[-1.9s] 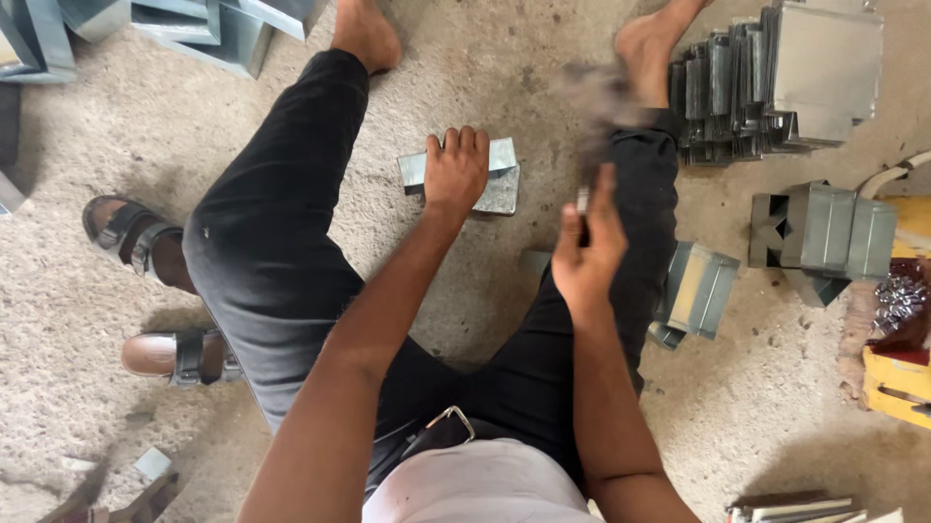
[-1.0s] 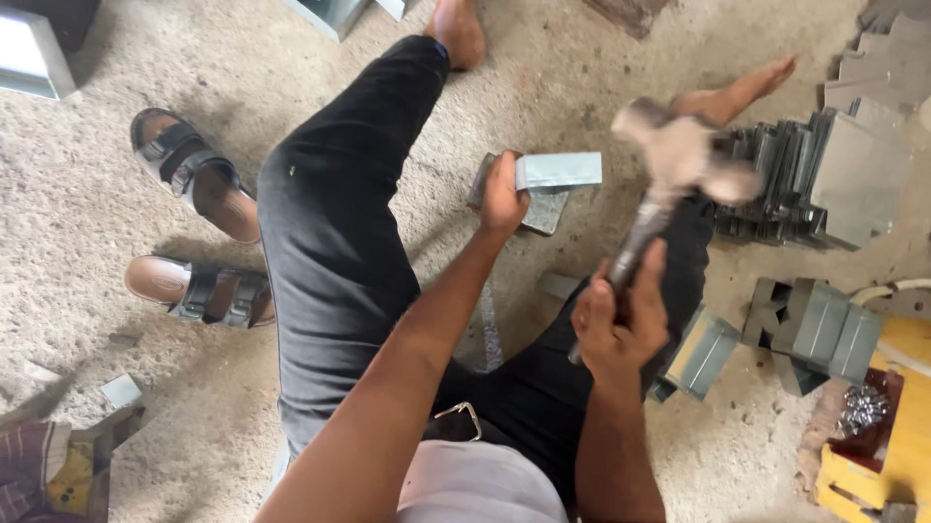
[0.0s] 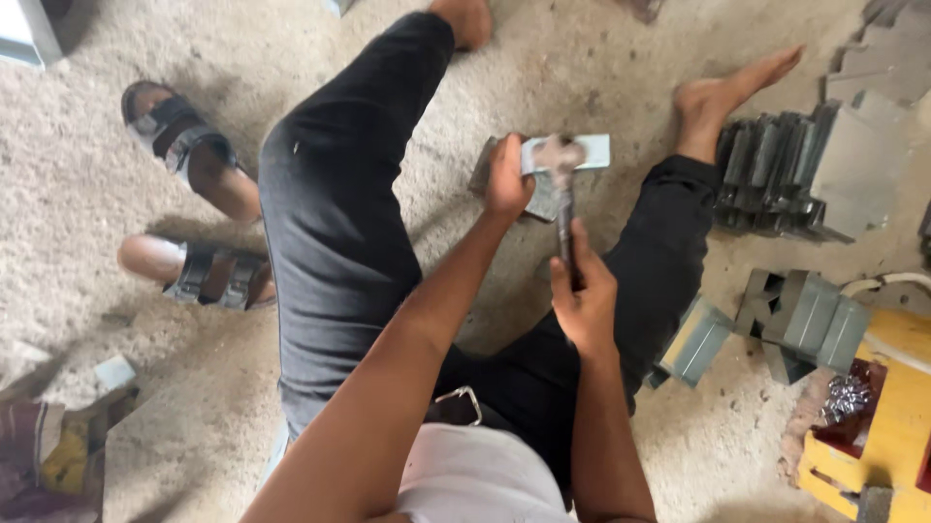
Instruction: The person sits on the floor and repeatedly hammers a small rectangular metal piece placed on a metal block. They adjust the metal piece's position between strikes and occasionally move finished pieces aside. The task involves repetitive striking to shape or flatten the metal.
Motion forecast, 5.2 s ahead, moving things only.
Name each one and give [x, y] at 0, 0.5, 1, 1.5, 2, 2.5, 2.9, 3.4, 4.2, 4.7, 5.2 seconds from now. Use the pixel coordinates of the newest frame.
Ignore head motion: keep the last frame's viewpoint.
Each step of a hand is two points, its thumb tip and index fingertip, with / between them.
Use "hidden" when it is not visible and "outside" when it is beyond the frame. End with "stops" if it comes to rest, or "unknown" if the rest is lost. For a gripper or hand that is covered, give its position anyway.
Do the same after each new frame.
ball-peen hammer: [563, 203] [595, 221] [561, 226] [556, 224] [542, 223] [543, 232] [542, 218] [538, 208] [536, 204] [525, 200] [529, 201]
shallow sheet-metal box: [564, 154] [516, 149] [486, 125] [507, 131] [505, 124] [499, 127] [536, 144] [533, 151] [559, 153] stops
left hand: [527, 173]/[527, 148] [487, 150]/[482, 110] [492, 130]/[518, 92] [471, 134]/[468, 105] [471, 125]/[461, 89] [475, 119]/[469, 106] [496, 145]/[494, 115] [493, 156]/[494, 123] [495, 176]/[548, 140] [503, 181]/[550, 145] [496, 186]/[549, 151]
right hand: [554, 260]/[578, 222] [578, 266]/[602, 231] [549, 249]/[568, 219] [545, 242]/[547, 226] [534, 244]/[546, 229] [538, 243]/[537, 237] [534, 238]/[542, 231] [531, 221]/[537, 219] [528, 214]/[539, 217] [518, 213]/[528, 215] [526, 213]/[531, 221]

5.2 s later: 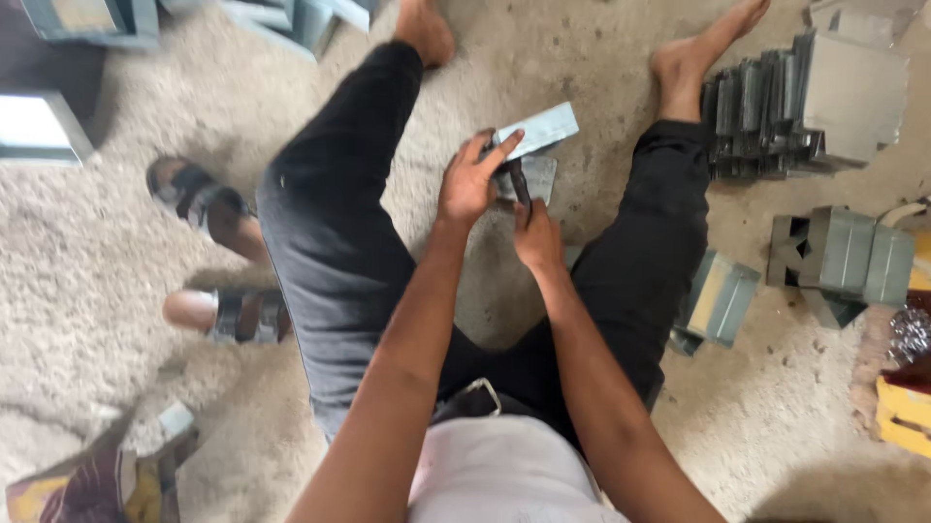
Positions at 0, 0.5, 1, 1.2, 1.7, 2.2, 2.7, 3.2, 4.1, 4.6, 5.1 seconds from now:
ball-peen hammer: [521, 192] [537, 190] [558, 209] [555, 209] [550, 205] [604, 209] [521, 203] [521, 195] [572, 209] [596, 159] [593, 156]
shallow sheet-metal box: [532, 137] [524, 141] [481, 155] [490, 152] [486, 147] [528, 150] [531, 143] [526, 151] [511, 165] [493, 161] [490, 160]
left hand: [482, 183]/[519, 139] [499, 169]/[511, 130] [455, 176]/[423, 153] [493, 163]/[486, 137] [515, 182]/[502, 176] [486, 139]/[495, 146] [483, 141]/[491, 164] [477, 149]/[485, 151] [513, 145]/[502, 107] [467, 152]/[473, 115] [464, 149]/[469, 114]
right hand: [519, 204]/[528, 211] [533, 203]/[538, 208] [548, 217]/[548, 232] [546, 219]/[545, 231] [539, 218]/[557, 193] [579, 238]/[616, 200] [530, 242]/[534, 202] [534, 240]/[536, 201] [562, 223]/[583, 197] [578, 203]/[615, 171] [577, 200]/[601, 170]

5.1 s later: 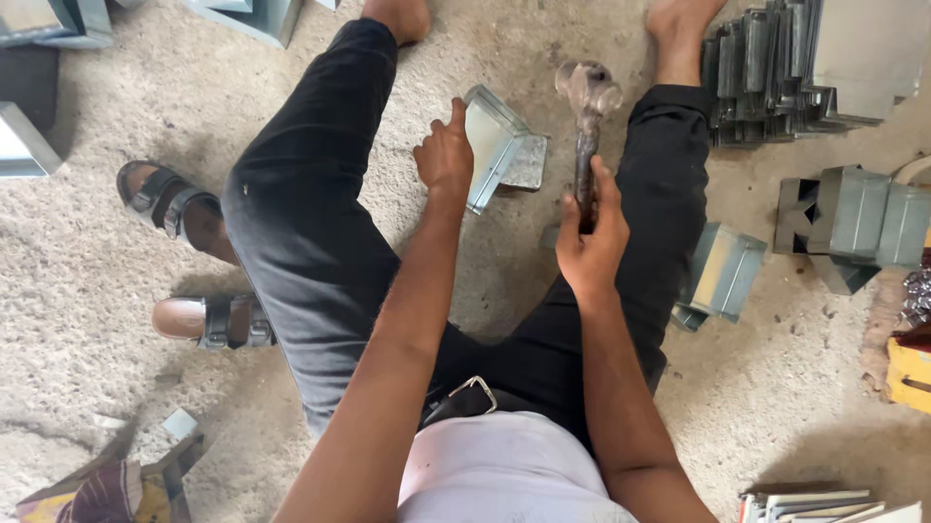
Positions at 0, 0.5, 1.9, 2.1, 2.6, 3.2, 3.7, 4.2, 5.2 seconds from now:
ball-peen hammer: [586, 150] [570, 171] [565, 189] [613, 176] [585, 177] [585, 191] [651, 159] [545, 167] [569, 163]
shallow sheet-metal box: [480, 148] [485, 153] [469, 166] [487, 144] [485, 149] [485, 148] [543, 132] [548, 140] [497, 138]
left hand: [452, 138]/[454, 100] [454, 148]/[444, 104] [484, 138]/[500, 121] [510, 148]/[519, 121] [509, 139]/[507, 130] [509, 135]/[507, 129] [507, 151]/[500, 126] [509, 152]/[503, 127] [509, 129]/[507, 106]
right hand: [570, 198]/[595, 164] [557, 200]/[583, 165] [550, 219]/[573, 186] [588, 216]/[624, 180] [577, 201]/[593, 165] [575, 217]/[593, 186] [609, 246]/[660, 191] [541, 225]/[559, 183] [560, 205]/[579, 160]

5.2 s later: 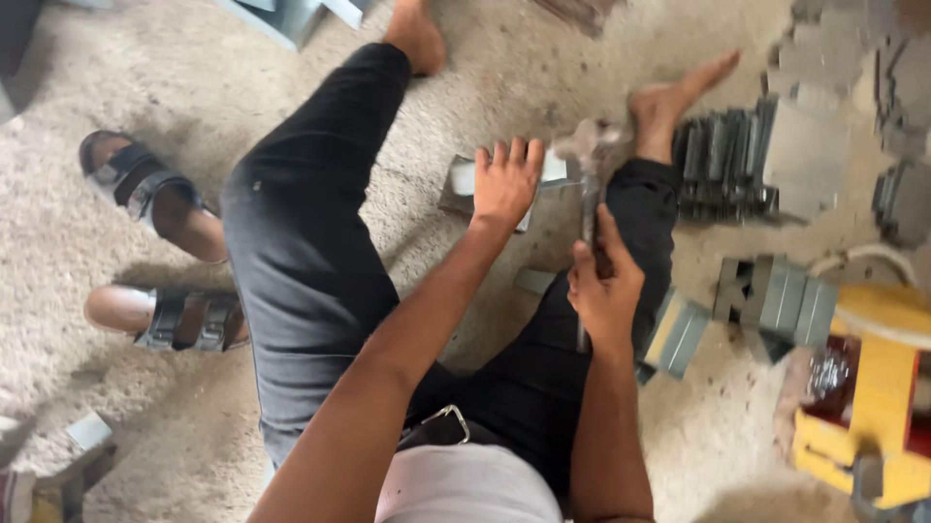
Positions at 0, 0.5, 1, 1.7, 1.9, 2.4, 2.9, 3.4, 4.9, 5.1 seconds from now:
ball-peen hammer: [589, 206] [581, 217] [566, 224] [649, 227] [574, 237] [608, 284] [562, 237] [573, 233] [578, 217] [572, 219]
shallow sheet-metal box: [509, 173] [496, 184] [499, 149] [493, 171] [495, 171] [543, 183] [551, 181] [544, 154] [489, 189] [482, 191]
left hand: [521, 167]/[524, 146] [528, 171]/[529, 162] [522, 175]/[513, 148] [535, 151]/[505, 157] [541, 154]/[507, 161] [502, 157]/[499, 175] [507, 154]/[504, 175] [508, 141]/[504, 155] [473, 164]/[468, 123] [469, 164]/[463, 124]
right hand: [576, 242]/[597, 205] [571, 235]/[590, 209] [561, 241]/[579, 214] [615, 269]/[661, 242] [557, 265]/[586, 234] [588, 331]/[621, 303] [565, 285]/[579, 258] [559, 270]/[580, 244] [554, 248]/[581, 224] [548, 250]/[572, 226]

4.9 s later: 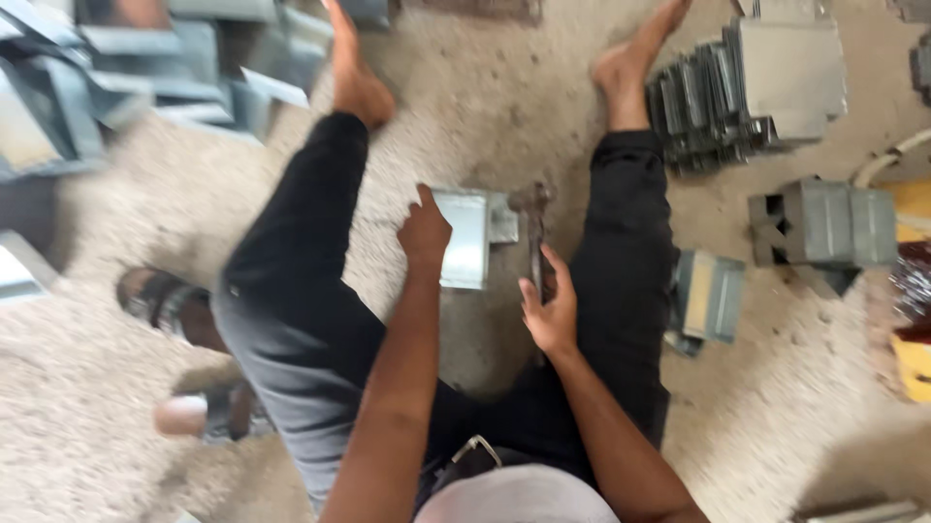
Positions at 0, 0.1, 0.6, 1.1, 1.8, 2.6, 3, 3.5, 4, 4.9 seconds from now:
ball-peen hammer: [535, 244] [530, 249] [536, 245] [516, 224] [507, 249] [526, 248] [502, 224] [527, 257] [499, 216] [496, 246]
shallow sheet-metal box: [457, 238] [450, 243] [448, 227] [452, 216] [444, 220] [466, 254] [431, 200] [447, 254] [425, 179] [433, 228]
left hand: [434, 221]/[417, 186] [429, 223]/[413, 189] [428, 203]/[411, 170] [431, 204]/[407, 169] [419, 213]/[406, 172] [452, 239]/[431, 210] [440, 226]/[414, 208] [424, 234]/[396, 213] [399, 192]/[402, 149] [400, 223]/[398, 182]
right hand: [521, 281]/[541, 250] [515, 286]/[534, 255] [524, 258]/[543, 236] [557, 221]/[579, 202] [498, 272]/[522, 241] [460, 232]/[467, 228] [487, 227]/[491, 223] [511, 240]/[514, 232] [492, 245]/[503, 222] [493, 261]/[505, 238]

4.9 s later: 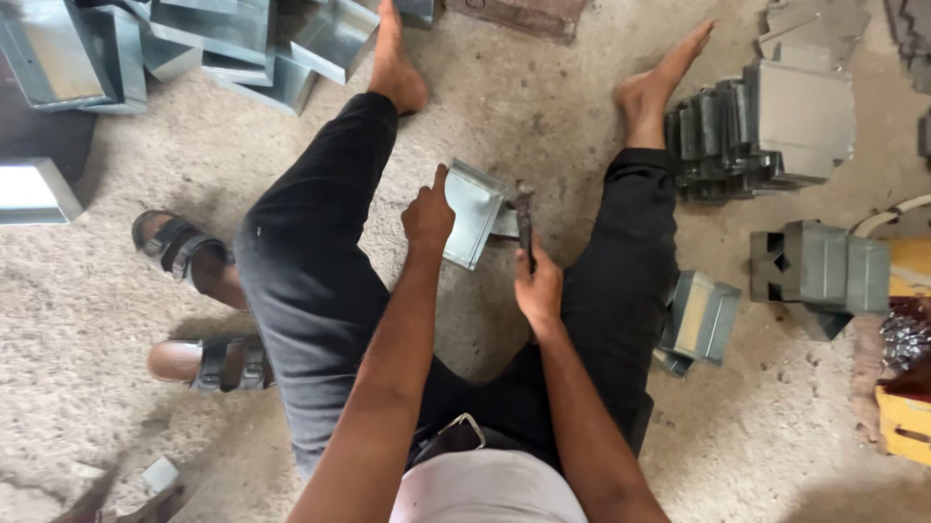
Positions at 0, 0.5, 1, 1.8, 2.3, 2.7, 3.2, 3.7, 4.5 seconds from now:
ball-peen hammer: [525, 235] [547, 252] [554, 237] [518, 236] [516, 251] [523, 248] [542, 266] [556, 276] [566, 265]
shallow sheet-metal box: [467, 215] [467, 222] [455, 193] [508, 180] [511, 174] [474, 175] outside [273, 142] hidden
shallow sheet-metal box: [701, 317] [701, 317] [701, 317] [701, 317] [701, 317] [701, 317] [701, 317] [701, 317] [710, 211]
left hand: [437, 206]/[439, 167] [440, 185]/[454, 161] [418, 171]/[423, 139] [537, 161]/[535, 139] [540, 164]/[532, 140] [468, 153]/[469, 118] outside [350, 149]/[344, 136] [450, 162]/[463, 178]
right hand: [521, 249]/[535, 229] [538, 242]/[558, 224] [539, 247]/[566, 221] [513, 241]/[527, 212] [512, 260]/[521, 232] [517, 261]/[524, 239] [528, 269]/[529, 253] [586, 294]/[595, 262] [714, 261]/[716, 254]

